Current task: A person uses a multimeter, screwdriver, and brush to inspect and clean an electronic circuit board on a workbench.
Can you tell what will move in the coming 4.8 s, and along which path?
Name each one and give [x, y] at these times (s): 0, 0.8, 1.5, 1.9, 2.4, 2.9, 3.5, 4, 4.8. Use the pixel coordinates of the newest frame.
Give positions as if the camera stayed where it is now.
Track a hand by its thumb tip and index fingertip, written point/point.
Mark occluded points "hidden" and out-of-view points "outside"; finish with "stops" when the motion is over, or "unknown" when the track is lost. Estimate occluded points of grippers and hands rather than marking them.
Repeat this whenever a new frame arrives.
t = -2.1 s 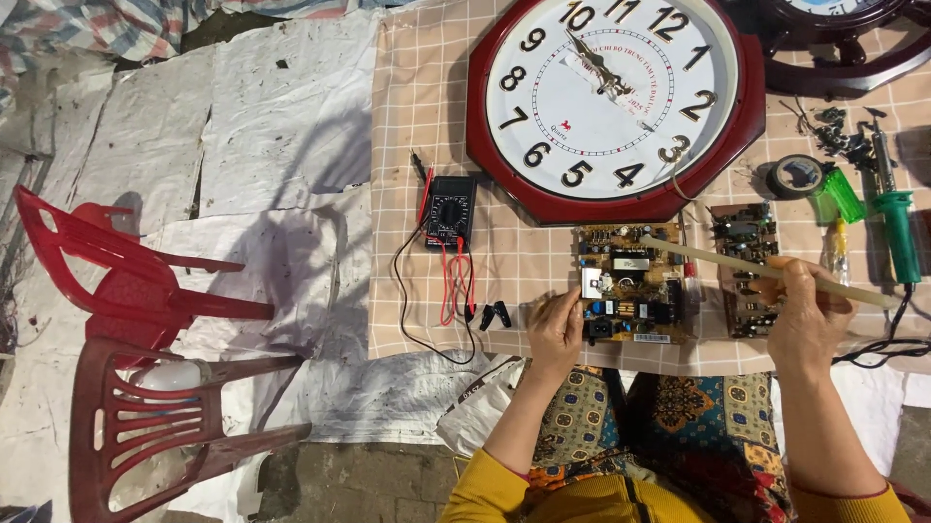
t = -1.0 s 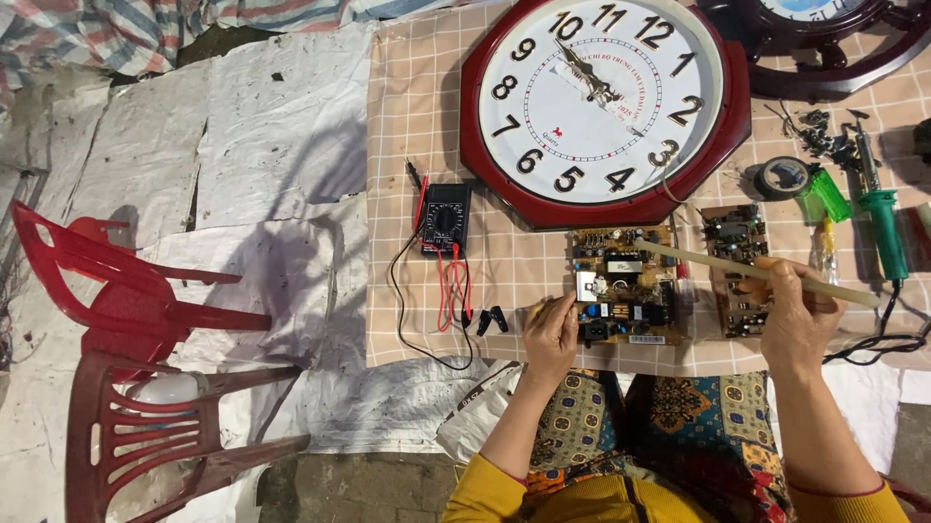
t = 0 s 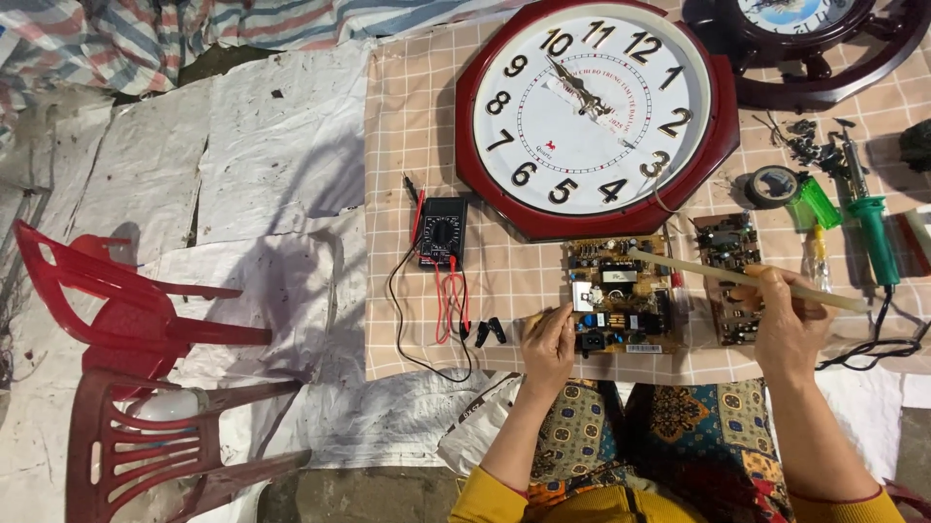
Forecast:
long pale yellowish stick: [748, 279] [739, 283] [711, 279] [711, 278] [710, 277] [708, 277] [740, 280] [739, 289] [741, 294]
right hand: [768, 268]/[754, 269] [755, 277]/[746, 271] [736, 276]/[725, 271] [726, 272]/[713, 269] [725, 270]/[711, 268] [728, 270]/[712, 269] [757, 275]/[744, 268] [754, 287]/[745, 277] [749, 293]/[744, 281]

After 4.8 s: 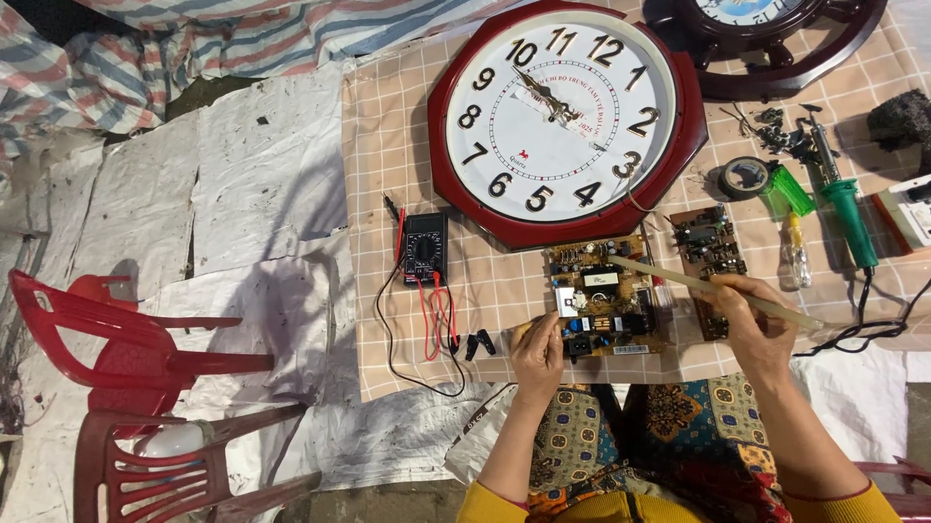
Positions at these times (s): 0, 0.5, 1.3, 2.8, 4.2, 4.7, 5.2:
long pale yellowish stick: [716, 291] [721, 292] [724, 295] [742, 299] [721, 295] stops
right hand: [723, 290]/[717, 278] [732, 292]/[722, 282] [737, 296]/[729, 287] [759, 294]/[749, 289] [714, 304]/[720, 287] [721, 305]/[725, 287] [713, 307]/[720, 290]

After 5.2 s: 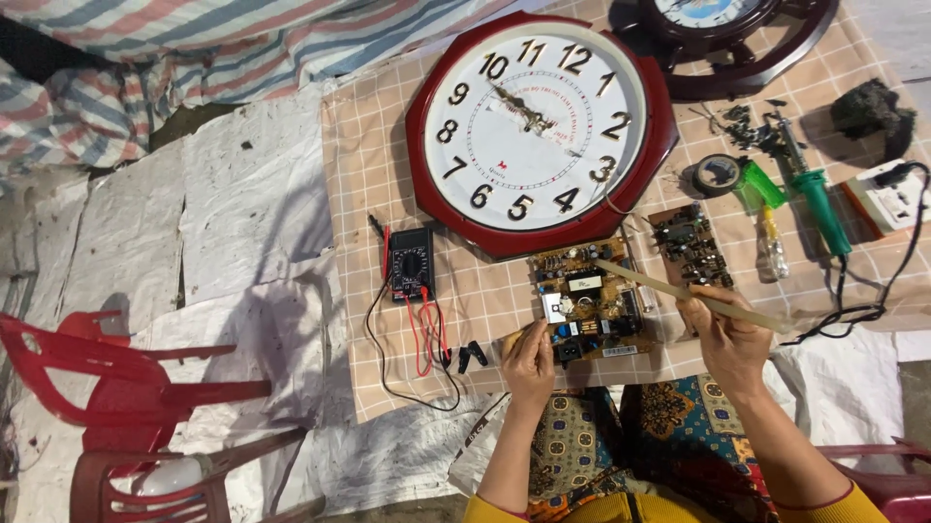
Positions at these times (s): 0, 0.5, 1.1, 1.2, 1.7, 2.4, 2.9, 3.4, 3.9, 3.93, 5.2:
long pale yellowish stick: [694, 296] [682, 304] [701, 321] [698, 319] [702, 315] [656, 336] [600, 344] [515, 295] stops
left hand: [547, 335]/[545, 322] [545, 342]/[543, 326] [612, 324]/[610, 305] [600, 319]/[597, 301] [589, 312]/[589, 298] [629, 324]/[635, 325] [599, 331]/[613, 334] [521, 305]/[516, 286] [529, 290]/[527, 277] [527, 290]/[526, 277] [515, 305]/[532, 276]
right hand: [690, 305]/[696, 288] [684, 316]/[683, 306] [696, 331]/[700, 318] [692, 329]/[699, 313] [696, 318]/[696, 309] [649, 353]/[653, 341] [612, 381]/[607, 365] [632, 377]/[636, 354] [639, 370]/[642, 351] [639, 370]/[643, 351] [636, 373]/[637, 357]

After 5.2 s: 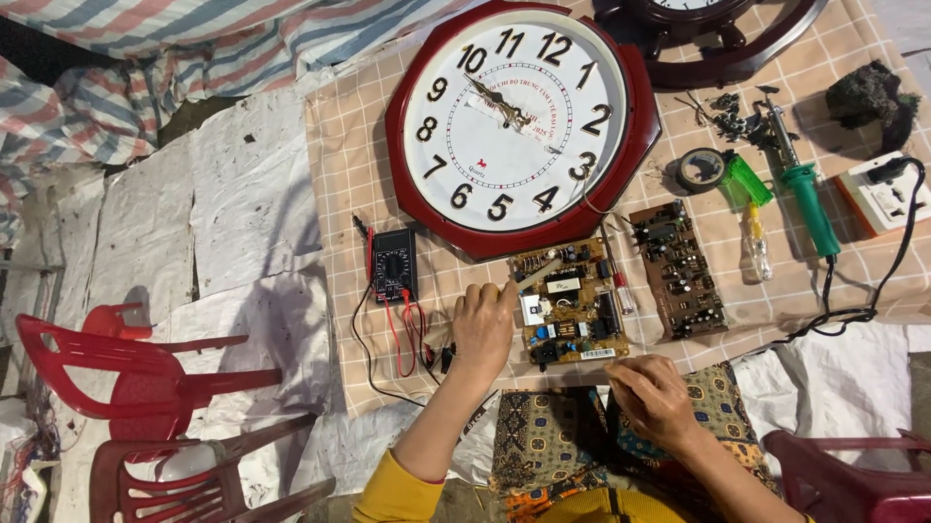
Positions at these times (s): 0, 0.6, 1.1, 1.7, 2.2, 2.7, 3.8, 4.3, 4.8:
left hand: [493, 311]/[509, 282] [509, 303]/[508, 288] [516, 311]/[511, 316] [516, 313]/[511, 305] [511, 300]/[506, 306] [513, 305]/[510, 316] [519, 293]/[515, 304] [515, 297]/[514, 315] [526, 302]/[521, 305]
right hand: [612, 380]/[612, 365] [615, 358]/[611, 341] [617, 353]/[608, 345] [613, 354]/[605, 345] stops

